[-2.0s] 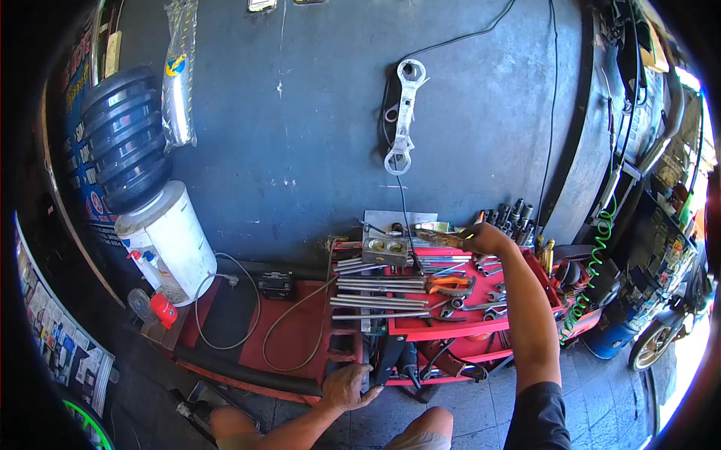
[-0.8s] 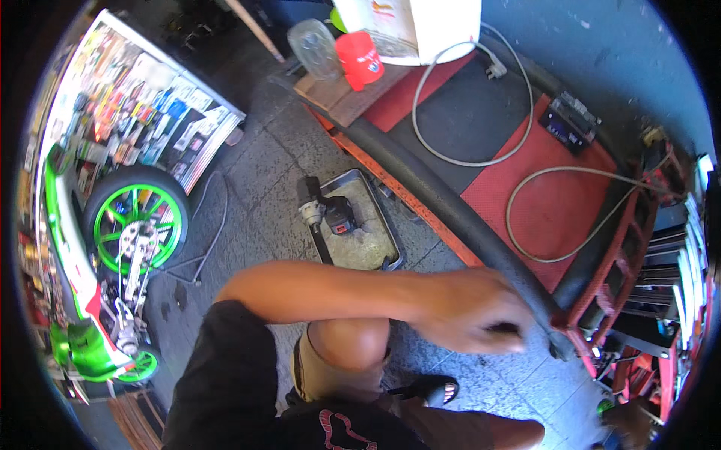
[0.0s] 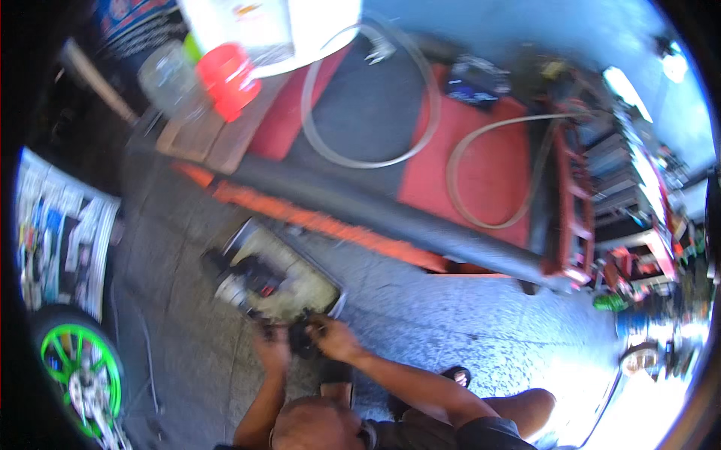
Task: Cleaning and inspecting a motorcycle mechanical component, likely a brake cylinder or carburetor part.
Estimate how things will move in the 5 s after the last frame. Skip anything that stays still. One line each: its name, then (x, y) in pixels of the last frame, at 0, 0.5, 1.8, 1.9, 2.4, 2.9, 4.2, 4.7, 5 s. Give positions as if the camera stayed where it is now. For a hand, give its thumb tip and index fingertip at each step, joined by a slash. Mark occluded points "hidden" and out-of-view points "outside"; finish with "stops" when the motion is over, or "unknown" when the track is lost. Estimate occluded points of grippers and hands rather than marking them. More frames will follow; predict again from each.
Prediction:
cordless impact wrench: (242, 281) (236, 278) (535, 56) (533, 61) (538, 70) (533, 103) stops
rectangular metal pan: (287, 278) (287, 278) (287, 278) (287, 278) (287, 278) (287, 278) (251, 295) stops
black rag: (301, 335) (299, 310) hidden hidden hidden (296, 297) (248, 299) (249, 293) (241, 295)
black plastic tray with bolts: hidden hidden hidden hidden hidden (303, 249) (320, 251) (359, 303) (361, 297)
left hand: (277, 327)/(266, 321) (239, 264)/(230, 269) (550, 78)/(532, 68) (547, 80)/(528, 70) (543, 97)/(517, 69) (305, 306)/(288, 300) (228, 320)/(215, 321) (247, 299)/(235, 290) (240, 300)/(220, 290)
right hand: (308, 327)/(311, 317) (318, 322)/(318, 312) (504, 241)/(514, 243) (504, 231)/(514, 236) (491, 214)/(496, 202) (415, 296)/(414, 288) (354, 287)/(356, 268) (434, 340)/(431, 335) (400, 326)/(405, 304)

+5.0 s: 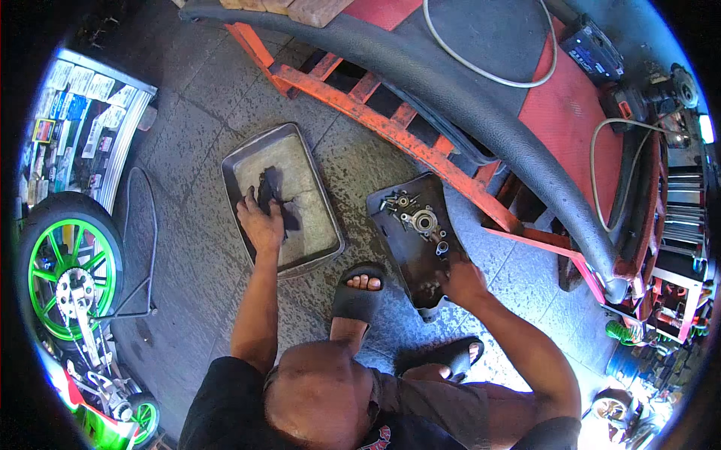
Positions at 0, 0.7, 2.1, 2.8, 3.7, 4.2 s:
black rag: (273, 197) (274, 192) (290, 208) stops
cast metal pump housing: (425, 223) (422, 233) (466, 283) (492, 308) (497, 310) (491, 313)
left hand: (270, 202)/(250, 188) (292, 205)/(288, 201) (431, 233)/(467, 258) (469, 289)/(484, 280) (469, 291)/(488, 283) (459, 302)/(482, 289)
right hand: (438, 275)/(449, 253) (431, 242)/(431, 244) (475, 286)/(454, 276) (457, 310)/(462, 282) stops

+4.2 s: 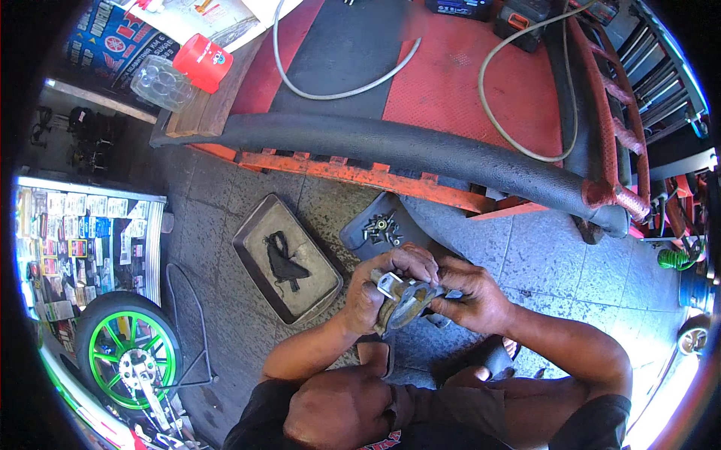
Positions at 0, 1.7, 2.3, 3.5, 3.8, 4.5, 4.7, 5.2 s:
cast metal pump housing: (404, 301) (523, 307) (525, 310) (566, 298) (566, 298) (578, 304) (586, 307) (594, 310)
small piece of sandpaper: hidden (493, 398) (502, 388) (554, 314) (560, 307) (567, 310) (575, 326) (572, 326)
left hand: (360, 296)/(424, 281) (530, 266)/(532, 301) (539, 293)/(530, 292) (579, 301)/(557, 276) (579, 304)/(559, 272) (578, 303)/(584, 281) (588, 304)/(590, 292) (599, 308)/(595, 298)
right hand: (431, 309)/(419, 280) (494, 397)/(502, 394) (501, 384)/(507, 385) (558, 322)/(553, 316) (563, 319)/(557, 313) (568, 325)/(564, 321) (573, 342)/(576, 323) (574, 336)/(570, 328)

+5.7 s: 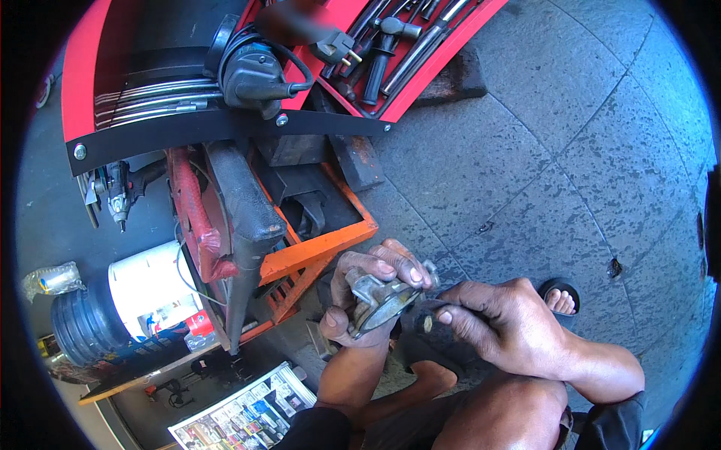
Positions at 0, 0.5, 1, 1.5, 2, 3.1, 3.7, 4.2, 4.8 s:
cast metal pump housing: (383, 300) (382, 305) (401, 295) (390, 300) (393, 296) (383, 273) (416, 268) (406, 277) (397, 287)
small piece of sandpaper: (425, 309) (419, 322) (424, 289) (410, 288) (413, 286) (424, 258) (435, 276) (444, 280) (417, 289)
left hand: (320, 327)/(389, 275) (317, 320)/(392, 287) (355, 315)/(410, 263) (347, 313)/(389, 270) (351, 307)/(389, 265) (335, 286)/(369, 245) (370, 268)/(412, 224) (378, 284)/(410, 236) (387, 307)/(402, 245)
right hand: (450, 321)/(443, 308) (437, 330)/(440, 323) (426, 295)/(441, 297) (415, 302)/(427, 310) (411, 299)/(420, 306) (437, 271)/(433, 273) (440, 288)/(442, 277) (453, 300)/(458, 288) (432, 308)/(442, 300)

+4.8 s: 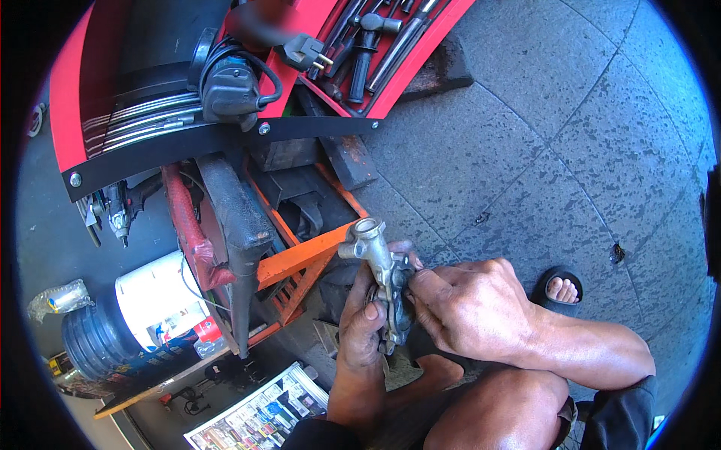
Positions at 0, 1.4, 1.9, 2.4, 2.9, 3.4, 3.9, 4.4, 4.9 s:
cast metal pump housing: (388, 286) (364, 307) (356, 305) (361, 319) (349, 319) (347, 315) (360, 320) (354, 324) (365, 325)
small piece of sandpaper: (408, 287) (396, 303) (405, 286) (394, 289) (382, 292) (381, 282) hidden hidden hidden
left hand: (375, 307)/(393, 242) (364, 344)/(372, 246) (319, 369)/(357, 261) (355, 389)/(364, 279) (333, 391)/(333, 285) (329, 397)/(322, 289) (362, 396)/(345, 292) (354, 405)/(333, 300) (366, 391)/(349, 304)
right hand: (424, 305)/(434, 296) (404, 316)/(412, 321) (414, 300)/(421, 292) (409, 304)/(420, 295) (398, 308)/(408, 305) (390, 299)/(405, 288) (393, 302)/(399, 289) (385, 303)/(398, 293) (380, 301)/(380, 307)

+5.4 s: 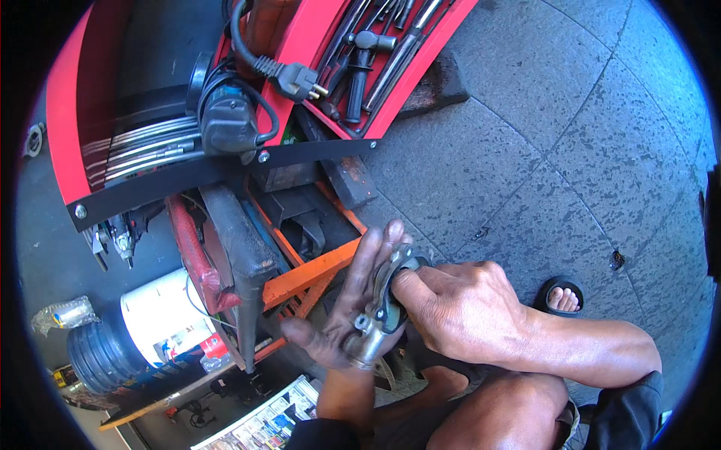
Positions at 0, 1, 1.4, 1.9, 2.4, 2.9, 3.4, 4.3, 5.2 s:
cast metal pump housing: (384, 304) (401, 291) (398, 288) (391, 285) (393, 277) (379, 278) (381, 279) (378, 289) (387, 290)
left hand: (275, 331)/(379, 233) (379, 285)/(397, 251) (380, 299)/(387, 245) (363, 308)/(376, 246) (378, 321)/(368, 242) (357, 325)/(350, 247) (366, 328)/(362, 256) (376, 340)/(356, 270) (397, 324)/(362, 282)
right hand: (420, 311)/(416, 291) (430, 297)/(434, 277) (420, 290)/(430, 278) (414, 291)/(423, 280) (415, 291)/(425, 282) (403, 287)/(420, 280) (409, 296)/(419, 286) (404, 300)/(410, 300) (410, 301)/(422, 297)

